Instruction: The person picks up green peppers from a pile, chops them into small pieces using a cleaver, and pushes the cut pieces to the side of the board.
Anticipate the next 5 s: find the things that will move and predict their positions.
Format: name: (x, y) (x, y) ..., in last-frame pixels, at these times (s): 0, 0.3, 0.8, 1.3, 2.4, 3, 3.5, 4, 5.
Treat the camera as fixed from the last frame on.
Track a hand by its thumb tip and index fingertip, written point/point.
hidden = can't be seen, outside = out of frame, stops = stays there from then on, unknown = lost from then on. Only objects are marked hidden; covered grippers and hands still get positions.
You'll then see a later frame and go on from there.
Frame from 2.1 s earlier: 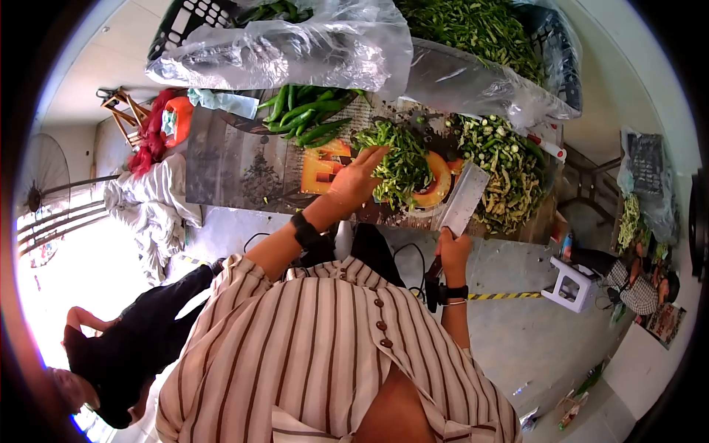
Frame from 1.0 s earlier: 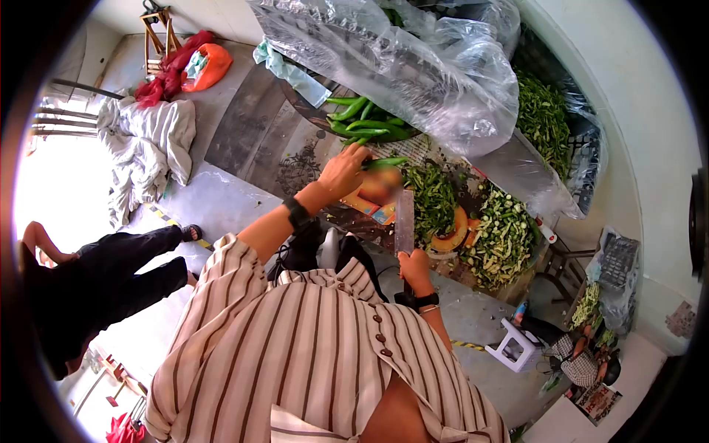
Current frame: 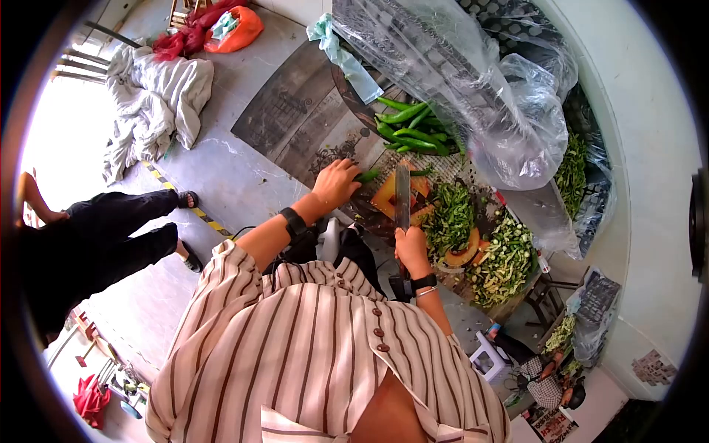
steel cleaver: (402, 199) (392, 172) (381, 172) (367, 157) (461, 216) (478, 256) (417, 203) (380, 174) (376, 174)
long green pepper: (363, 177) (363, 180) (361, 180) (362, 177) (367, 160) (367, 171) (366, 181) (362, 176) (361, 175)
left hand: (359, 182)/(359, 169) (358, 186)/(357, 175) (357, 185)/(355, 175) (358, 185)/(356, 176) (391, 176)/(396, 167) (372, 167)/(392, 164) (355, 175)/(367, 162) (355, 175)/(359, 165) (355, 175)/(357, 166)
right hand: (396, 225)/(397, 241) (393, 198)/(396, 201) (380, 188)/(386, 191) (380, 182)/(385, 186) (444, 238)/(441, 237) (458, 269)/(451, 273) (407, 231)/(406, 234) (383, 202)/(385, 200) (383, 201)/(387, 196)

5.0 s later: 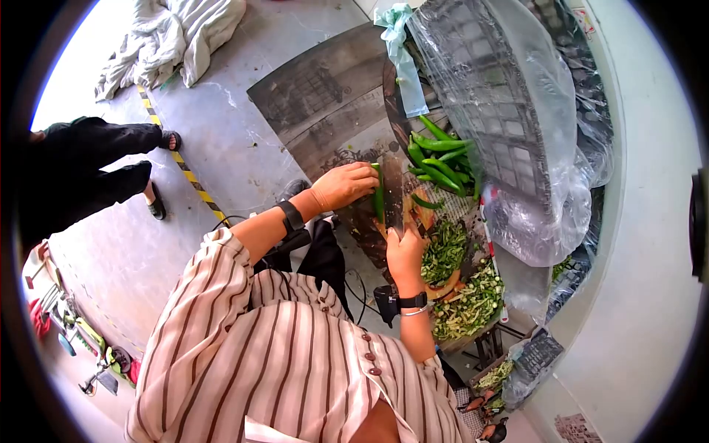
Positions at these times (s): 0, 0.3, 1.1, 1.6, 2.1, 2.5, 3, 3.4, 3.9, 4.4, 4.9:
steel cleaver: (393, 196) (388, 197) (385, 193) (380, 187) (380, 178) (383, 199) (386, 184) (425, 212) (416, 221) (395, 228) (381, 243)
left hand: (371, 190)/(377, 182) (369, 190)/(375, 182) (366, 187)/(372, 183) (365, 187)/(370, 184) (365, 188)/(371, 183) (368, 188)/(370, 184) (369, 189)/(373, 183) (366, 192)/(399, 187) (367, 191)/(387, 191) (362, 191)/(373, 183) (357, 197)/(372, 183)
right hand: (392, 228)/(396, 222) (390, 228)/(395, 226) (389, 228)/(393, 228) (384, 224)/(388, 226) (380, 212)/(382, 211) (385, 234)/(389, 235) (383, 218)/(389, 224) (406, 244)/(407, 236) (401, 250)/(399, 252) (383, 254)/(381, 267) (373, 268)/(371, 279)

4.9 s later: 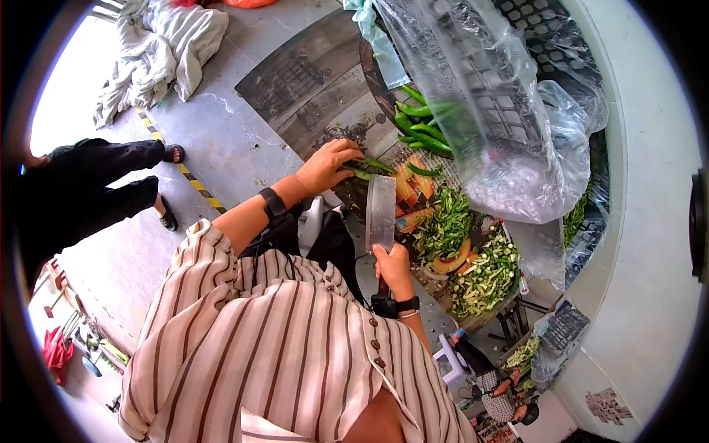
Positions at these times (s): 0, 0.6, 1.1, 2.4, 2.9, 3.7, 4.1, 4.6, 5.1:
steel cleaver: (381, 215) (397, 142) (404, 141) (372, 118) (393, 123) (387, 150) (381, 163) stops
long green pepper: (367, 167) (359, 162) (362, 161) (345, 154) (356, 157) (355, 157) (355, 160) (347, 157) (348, 158)
left hand: (350, 170)/(362, 154) (348, 160)/(361, 148) (348, 160)/(358, 143) (345, 156)/(345, 140) (345, 154)/(342, 145) (345, 157)/(345, 144) (354, 150)/(348, 138) (312, 124)/(323, 118) (331, 171)/(341, 163)
right hand: (375, 241)/(375, 254) (375, 169)/(368, 189) (382, 165)/(376, 185) (355, 149)/(356, 153) (374, 149)/(369, 164) (371, 176)/(369, 183) (369, 188)/(369, 197) stops

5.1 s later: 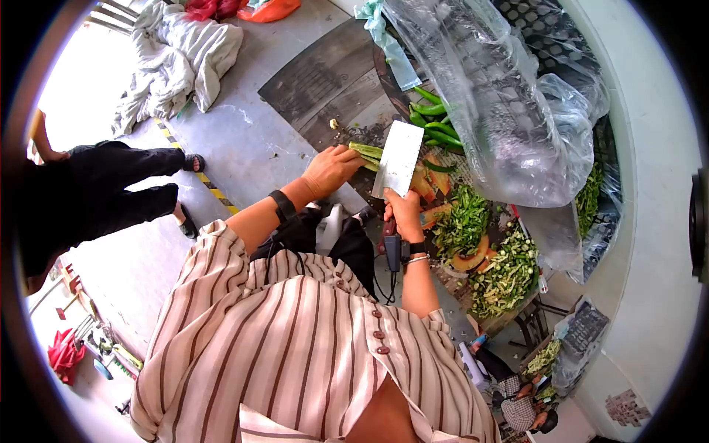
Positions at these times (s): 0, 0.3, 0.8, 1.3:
steel cleaver: (398, 161) (397, 161) (422, 176) (407, 198)
long green pepper: (367, 155) (366, 156) (387, 164) (385, 165)
left hand: (351, 168)/(361, 161) (334, 159)/(346, 149) (364, 163)/(373, 153) (364, 162)/(372, 155)
right hand: (387, 185)/(386, 196) (387, 184)/(386, 196) (407, 201)/(403, 212) (399, 221)/(398, 232)

